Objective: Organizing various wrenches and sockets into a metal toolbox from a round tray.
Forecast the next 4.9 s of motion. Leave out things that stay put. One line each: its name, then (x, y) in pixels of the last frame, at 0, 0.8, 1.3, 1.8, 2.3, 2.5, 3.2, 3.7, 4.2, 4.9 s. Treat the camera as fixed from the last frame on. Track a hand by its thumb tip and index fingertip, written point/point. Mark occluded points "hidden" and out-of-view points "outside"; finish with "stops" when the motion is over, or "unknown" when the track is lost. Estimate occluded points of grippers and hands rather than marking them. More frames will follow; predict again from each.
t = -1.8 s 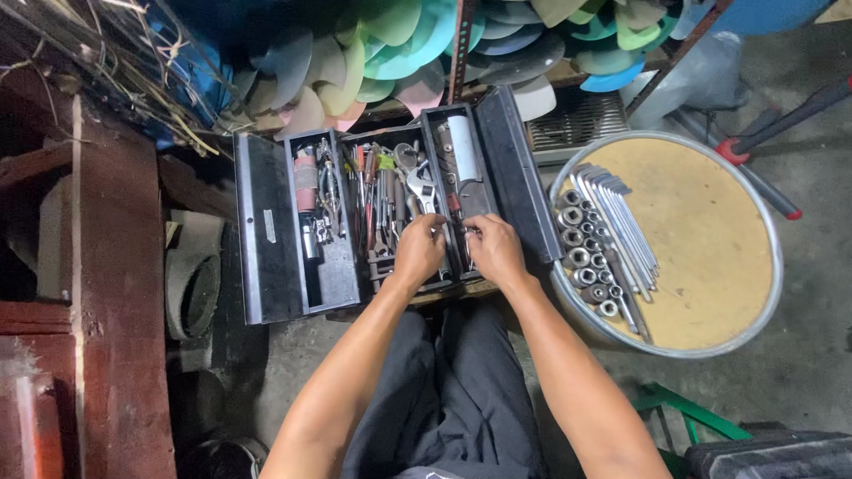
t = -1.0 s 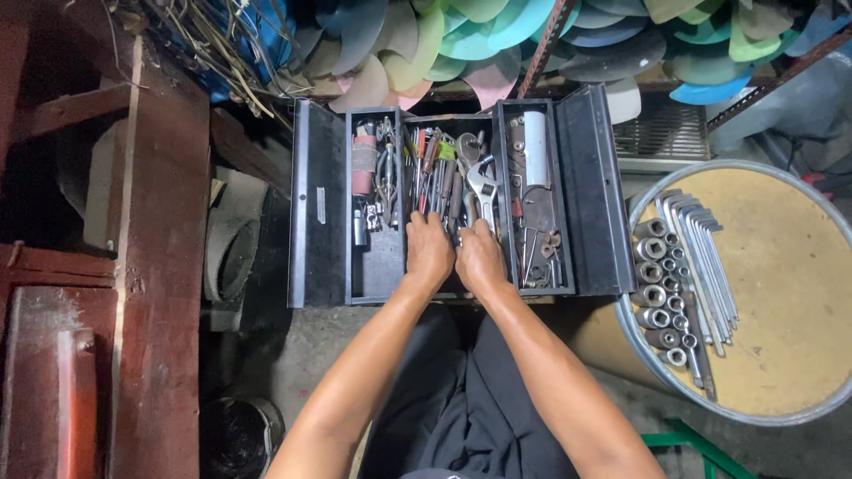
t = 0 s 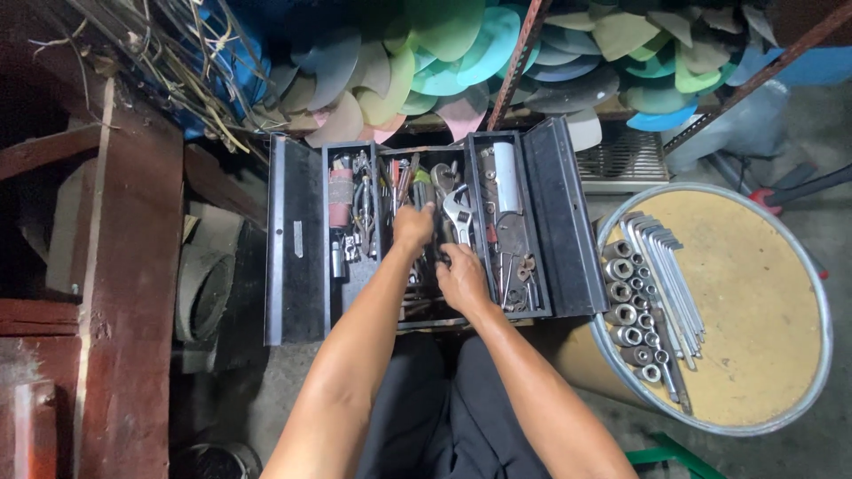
hex key set in green holder: (422, 188) (422, 203) (429, 221) (444, 234) (471, 248) (480, 254) stops
left hand: (429, 207)/(421, 216) (426, 232)/(420, 241) (429, 256)/(431, 266) (439, 281)/(442, 285) (458, 298)/(450, 266) (454, 301)/(454, 270) (447, 285)/(452, 247) (493, 275)/(485, 243) (497, 273)/(493, 241) (502, 273)/(498, 232)
right hand: (439, 267)/(439, 253) (439, 264)/(431, 243) (439, 247)/(434, 251) (437, 256)/(444, 247) (452, 269)/(463, 263) (460, 276)/(469, 270) (507, 260)/(510, 248) (507, 258)/(512, 247) (523, 252)/(510, 238) (514, 252)/(506, 239)

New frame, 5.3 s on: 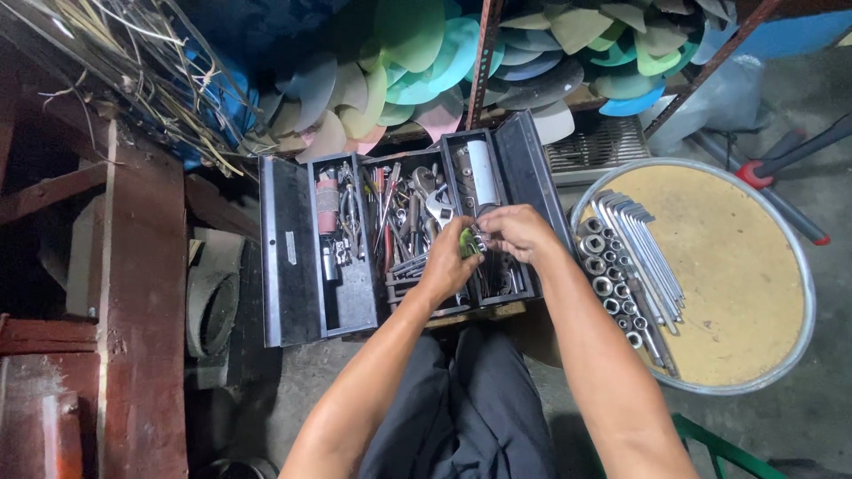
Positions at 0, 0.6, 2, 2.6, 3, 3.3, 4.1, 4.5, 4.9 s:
hex key set in green holder: (465, 245) (467, 244) (465, 247) (455, 264) stops
largest long silver hex key: (483, 238) (484, 228) (570, 198) (612, 266) (682, 331) (712, 335) (693, 323) (694, 324) (703, 334)
left hand: (483, 259)/(475, 222) (483, 258)/(476, 220) (482, 256)/(473, 212) (588, 307)/(588, 285) (697, 346)/(683, 329) (728, 346)/(717, 332) (696, 357)/(706, 324) (694, 345)/(698, 317) (691, 351)/(705, 335)
right hand: (483, 224)/(481, 217) (486, 214)/(484, 213) (645, 144)/(633, 145) (640, 232)/(630, 235) (733, 313)/(718, 302) (718, 383)/(720, 367) (712, 346)/(695, 328) (717, 355)/(702, 335) (726, 365)/(709, 350)

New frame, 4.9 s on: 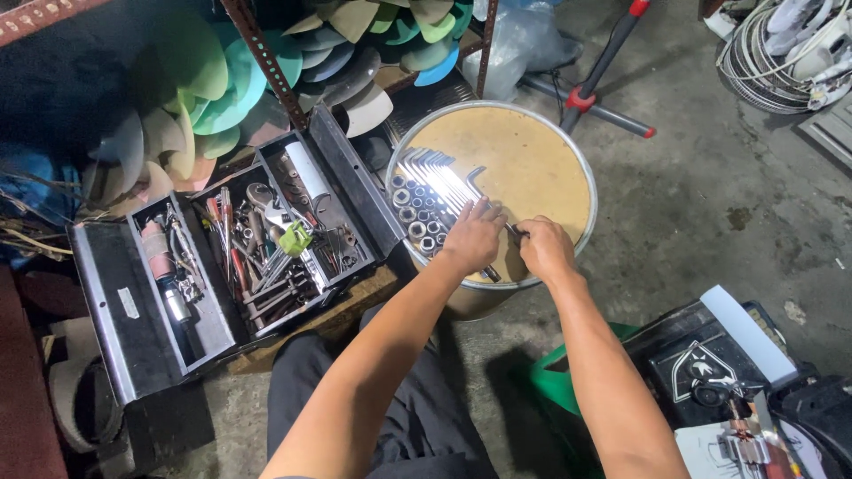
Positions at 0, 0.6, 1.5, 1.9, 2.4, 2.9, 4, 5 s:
hex key set in green holder: (290, 245) (290, 245) (305, 224) (302, 222) (302, 227) (301, 226) (289, 247) (289, 247)
long silver hex key: hidden hidden hidden (306, 211) (315, 209) (325, 182) (409, 225) (516, 215)
left hand: (490, 236)/(503, 220) (464, 219)/(471, 209) (313, 232)/(298, 215) (311, 228)/(296, 206) (310, 233)/(294, 215) (306, 231)/(291, 217) (410, 205)/(408, 198) (496, 223)/(506, 196)
right hand: (528, 238)/(517, 232) (475, 223)/(482, 217) (309, 215)/(310, 207) (306, 214)/(307, 202) (307, 186)/(312, 190) (332, 140)/(333, 141) (412, 195)/(415, 194) (533, 224)/(526, 219)

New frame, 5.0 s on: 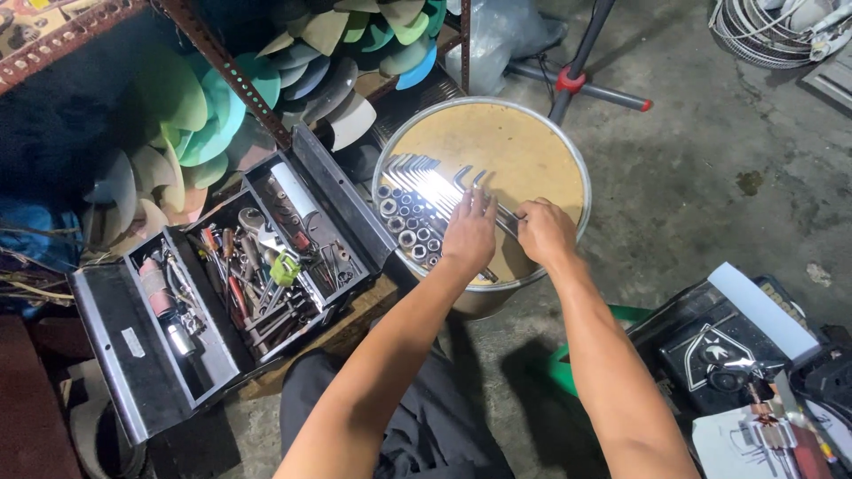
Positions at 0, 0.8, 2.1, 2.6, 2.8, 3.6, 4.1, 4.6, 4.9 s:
hex key set in green holder: (281, 275) (281, 275) (281, 275) (279, 251) (293, 253) (284, 253) (285, 255) (282, 266) (280, 273)
medium silver hex key: hidden hidden hidden hidden hidden (259, 249) (257, 226) (284, 220) (312, 225)
left hand: (485, 226)/(492, 197) (482, 218)/(480, 199) (403, 230)/(408, 203) (279, 260)/(264, 239) (296, 263)/(274, 236) (285, 262)/(274, 232) (285, 263)/(274, 234) (274, 246)/(268, 219) (338, 218)/(340, 206)
right hand: (525, 222)/(518, 217) (513, 225)/(504, 225) (421, 227)/(425, 210) (300, 242)/(291, 237) (310, 246)/(300, 239) (298, 248)/(284, 247) (307, 206)/(297, 198) (323, 167)/(312, 162) (341, 180)/(332, 176)

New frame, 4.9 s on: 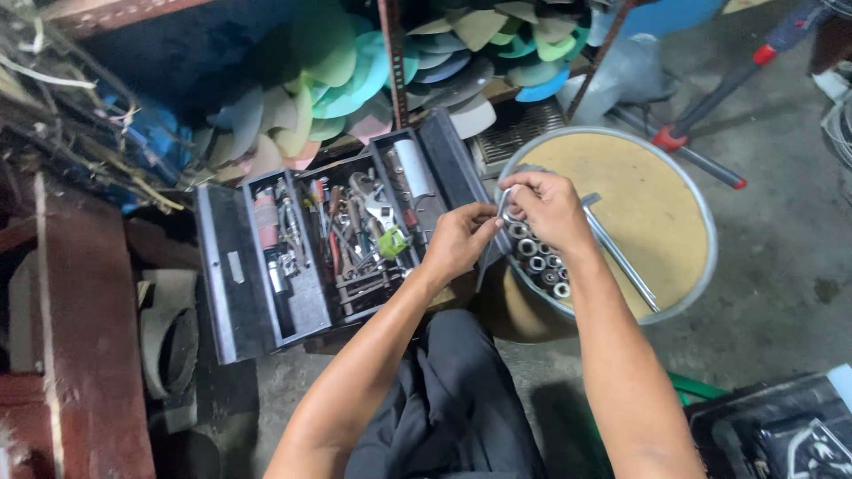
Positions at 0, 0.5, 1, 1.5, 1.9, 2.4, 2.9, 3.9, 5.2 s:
hex key set in green holder: (387, 246) (387, 246) (387, 246) (387, 246) (387, 246) (387, 246) (387, 246) (387, 246) (414, 235)
medium silver hex key: (495, 229) (584, 255) (637, 261) (626, 262) (623, 255) (622, 252) (619, 250) (630, 248) (630, 248)
left hand: (498, 225)/(498, 213) (576, 233)/(572, 237) (601, 252)/(611, 227) (595, 254)/(601, 241) (592, 250)/(596, 235) (598, 252)/(604, 235) (588, 252)/(594, 226) (444, 252)/(447, 239) (416, 245)/(414, 223)
right hand: (516, 191)/(504, 183) (588, 268)/(591, 256) (640, 270)/(638, 264) (640, 267)/(624, 265) (624, 268)/(616, 266) (614, 267)/(618, 258) (617, 270)/(615, 253) (469, 249)/(468, 228) (426, 224)/(427, 220)

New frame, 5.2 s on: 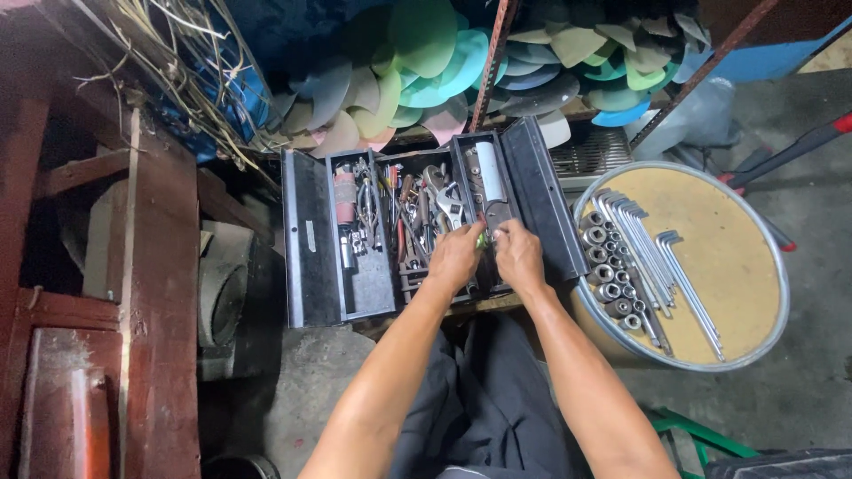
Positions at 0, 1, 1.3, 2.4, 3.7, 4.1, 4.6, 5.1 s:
hex key set in green holder: (479, 242) (481, 243) (477, 254) (458, 268) stops
thin silver hex key: (491, 238) (517, 226) (592, 173) (627, 318) (701, 316) (699, 308) (703, 303) (703, 303)
left hand: (478, 252)/(482, 230) (484, 255)/(481, 234) (477, 259)/(478, 242) (625, 312)/(623, 297) (685, 317)/(681, 296) (686, 313)/(683, 291) (683, 304)/(697, 289) (532, 266)/(541, 247)
right hand: (499, 235)/(499, 231) (543, 200)/(541, 197) (653, 142)/(643, 136) (643, 276)/(641, 270) (703, 325)/(689, 312) (691, 320)/(678, 307) (680, 308)/(683, 301) (543, 273)/(539, 259)

